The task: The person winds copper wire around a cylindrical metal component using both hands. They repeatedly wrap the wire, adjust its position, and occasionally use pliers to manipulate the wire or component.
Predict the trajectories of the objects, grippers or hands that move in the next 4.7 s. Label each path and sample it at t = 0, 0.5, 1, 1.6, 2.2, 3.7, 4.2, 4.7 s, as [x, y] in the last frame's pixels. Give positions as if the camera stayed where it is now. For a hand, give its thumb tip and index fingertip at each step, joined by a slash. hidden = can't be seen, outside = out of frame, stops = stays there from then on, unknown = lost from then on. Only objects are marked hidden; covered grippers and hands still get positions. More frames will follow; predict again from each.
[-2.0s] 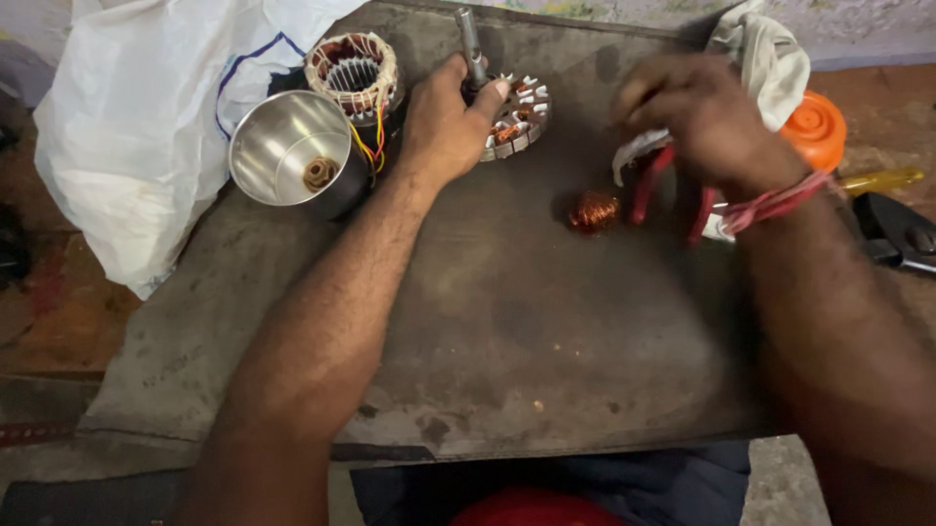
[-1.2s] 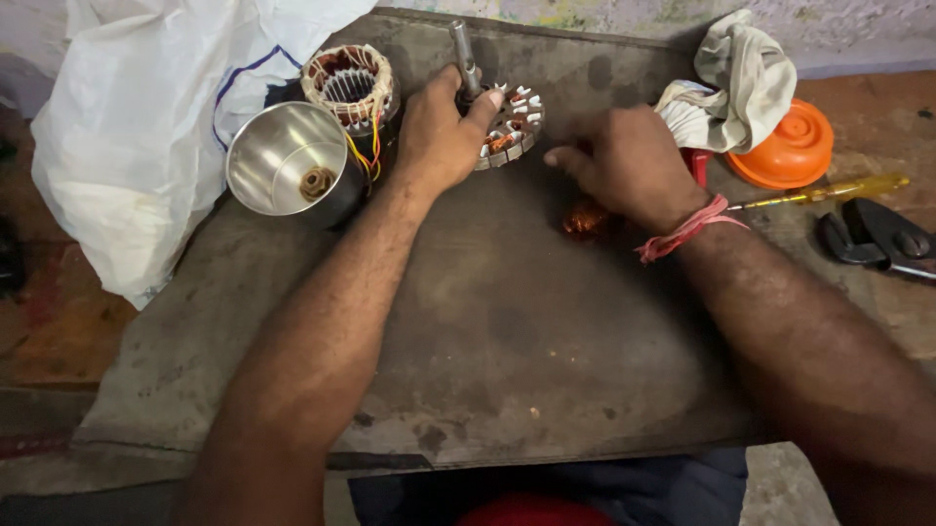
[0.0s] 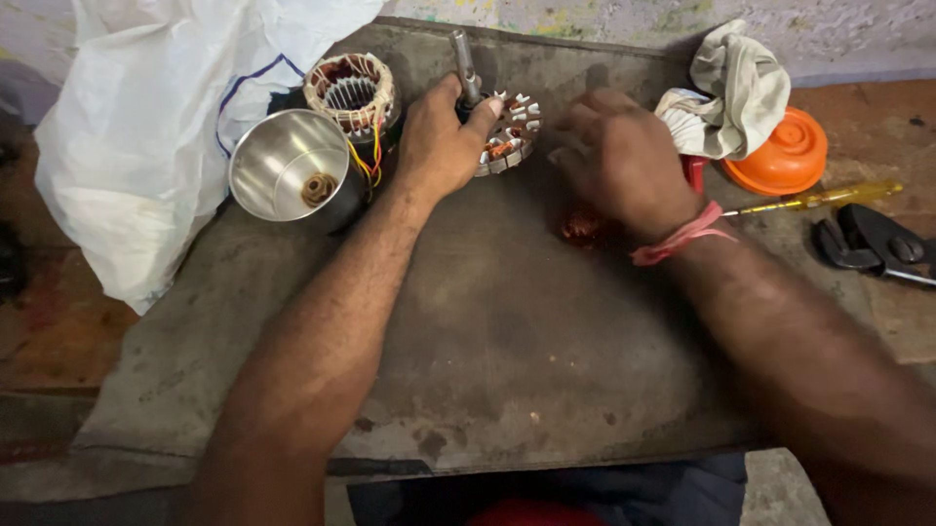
ball of copper wire: [585, 225] [585, 225] [585, 225] [585, 225] [602, 226] [553, 108] [542, 117] [513, 100]
left hand: [496, 105]/[474, 100] [497, 103]/[474, 89] [499, 103]/[476, 86] [532, 99]/[498, 45] [599, 248]/[613, 201] [568, 146]/[548, 52] [560, 130]/[567, 89] [528, 92]/[533, 66]
right hand: [559, 153]/[565, 129] [552, 202]/[551, 196] [653, 90]/[661, 86] [648, 143]/[612, 106] [635, 147]/[602, 117] [561, 242]/[530, 123] [572, 197]/[550, 114] [636, 95]/[634, 66]

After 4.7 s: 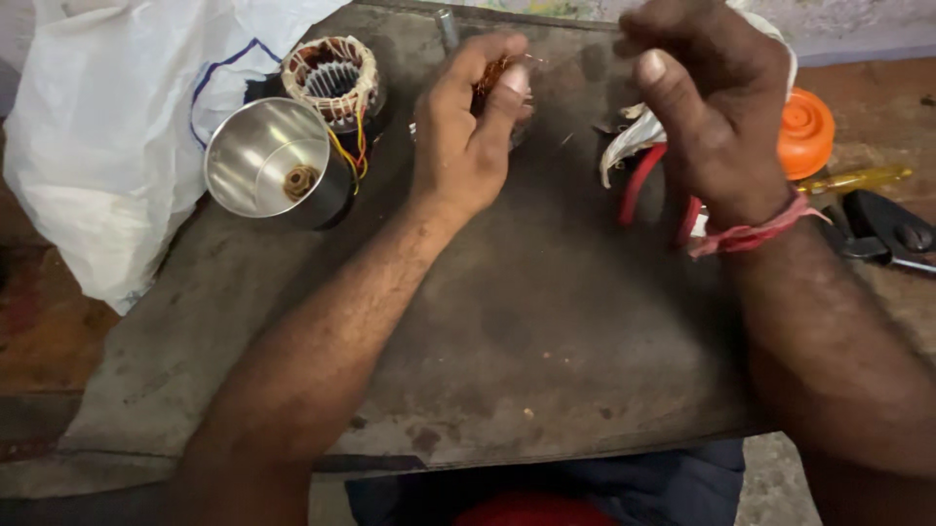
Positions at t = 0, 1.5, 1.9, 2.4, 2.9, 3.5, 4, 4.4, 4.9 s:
ball of copper wire: [494, 83] [534, 97] [486, 50] [522, 84] [555, 129] [517, 88] [506, 51] [554, 147] [537, 78]
left hand: [514, 74]/[519, 45] [566, 122]/[554, 60] [483, 55]/[506, 40] [543, 103]/[531, 45] [563, 161]/[561, 103] [523, 120]/[535, 57] [530, 90]/[513, 35] [543, 168]/[561, 113] [540, 104]/[529, 71]
right hand: [629, 76]/[626, 44] [567, 132]/[572, 113] [548, 135]/[561, 117] [552, 167]/[567, 155] [588, 92]/[591, 104] [562, 159]/[565, 155] [548, 147]/[564, 152] [588, 124]/[601, 133] [558, 130]/[560, 115]

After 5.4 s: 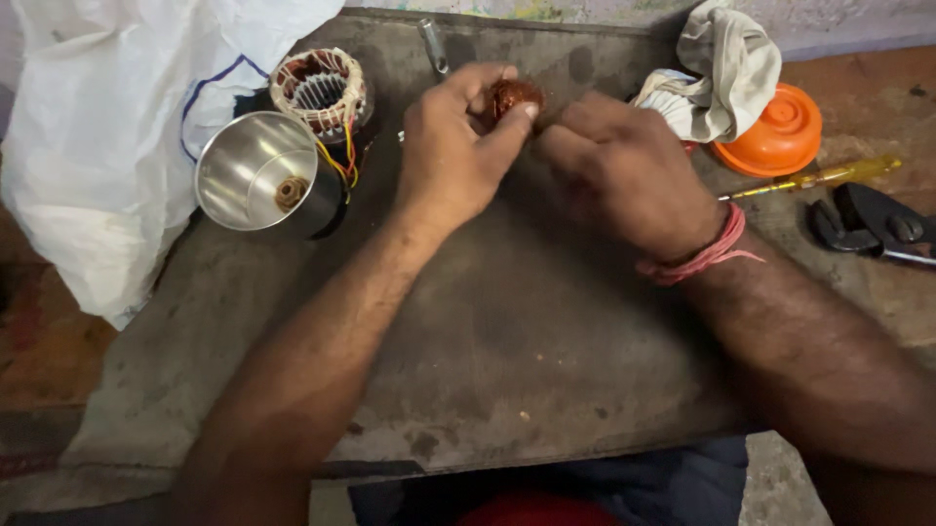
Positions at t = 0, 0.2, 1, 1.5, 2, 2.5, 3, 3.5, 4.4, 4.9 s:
ball of copper wire: [512, 101] [511, 125] [546, 133] [589, 120] [580, 134] [573, 145] hidden hidden [600, 155] hidden
left hand: [526, 109]/[513, 75] [538, 138]/[535, 111] [546, 140]/[556, 125] [454, 65]/[386, 2] [459, 88]/[418, 45] [464, 89]/[438, 83] stops
right hand: [561, 173]/[545, 153] [565, 150]/[558, 141] [518, 180]/[522, 72] [549, 98]/[578, 140] [552, 109]/[562, 118] [555, 158]/[555, 148] [567, 124]/[580, 123] [598, 53]/[603, 126] [586, 95]/[577, 97] [551, 150]/[573, 143]

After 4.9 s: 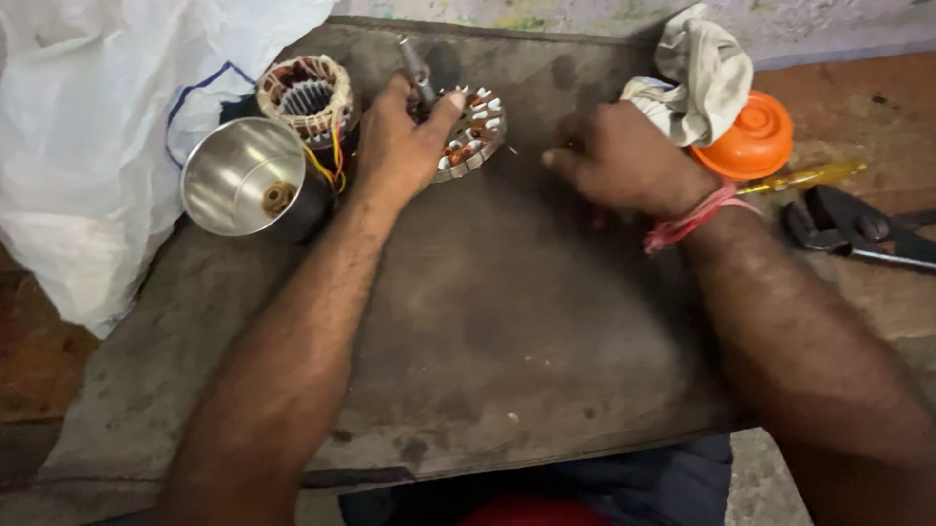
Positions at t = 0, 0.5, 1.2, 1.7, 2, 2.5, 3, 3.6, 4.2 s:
right hand: [540, 155]/[561, 149] [514, 169]/[527, 141] [556, 169]/[566, 163] [506, 176]/[514, 140] [523, 186]/[516, 183] [562, 97]/[542, 113] [571, 91]/[564, 119] [526, 147]/[518, 165] [511, 184]/[515, 146]

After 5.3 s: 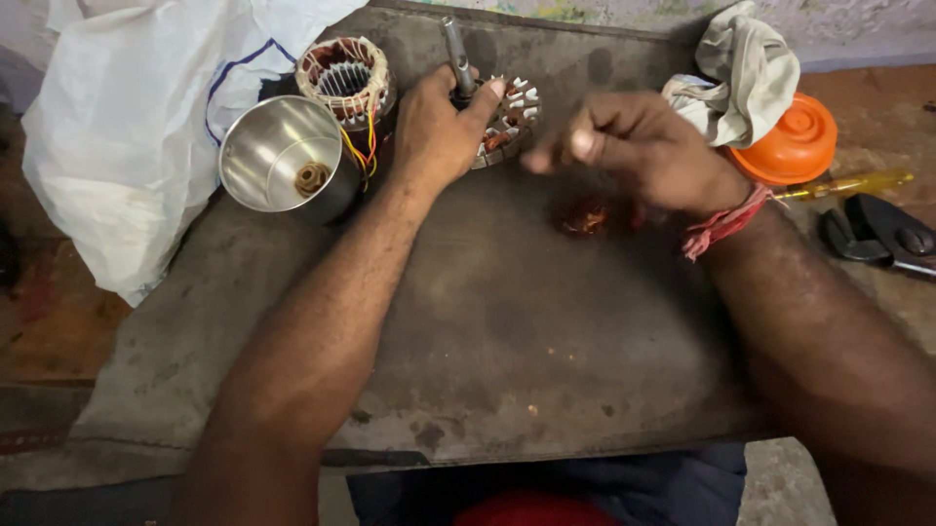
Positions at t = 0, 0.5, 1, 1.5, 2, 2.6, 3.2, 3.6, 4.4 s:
right hand: [574, 136]/[576, 161] [549, 157]/[550, 175] [574, 117]/[604, 82] [554, 139]/[564, 125] [561, 117]/[579, 116] [558, 122]/[553, 146] [554, 149]/[577, 128] [568, 106]/[575, 110] [547, 139]/[540, 172]

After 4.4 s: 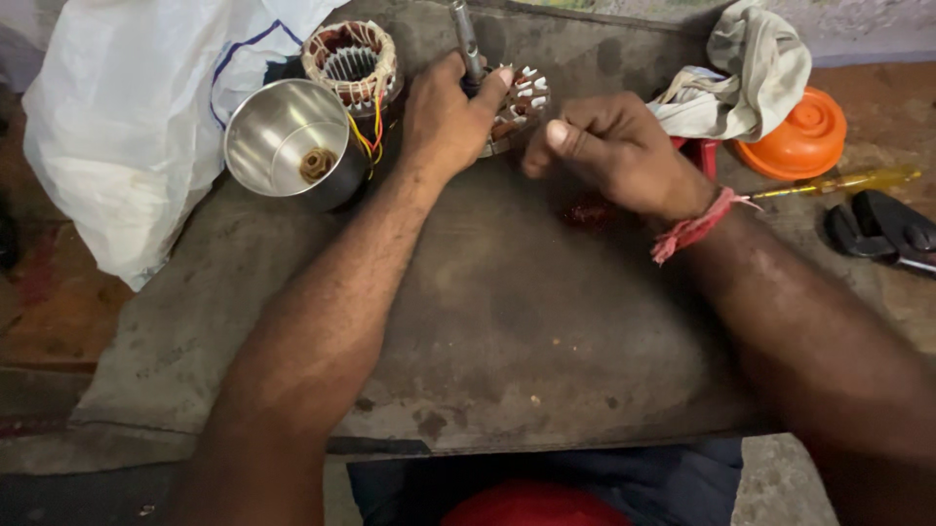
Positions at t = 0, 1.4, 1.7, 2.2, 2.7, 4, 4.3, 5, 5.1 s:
right hand: [557, 129]/[548, 163] [614, 79]/[641, 79] [671, 67]/[682, 66] [691, 35]/[713, 28] [551, 129]/[559, 111] [625, 62]/[611, 93] [583, 130]/[582, 171] [587, 106]/[599, 103] [596, 89]/[609, 95]

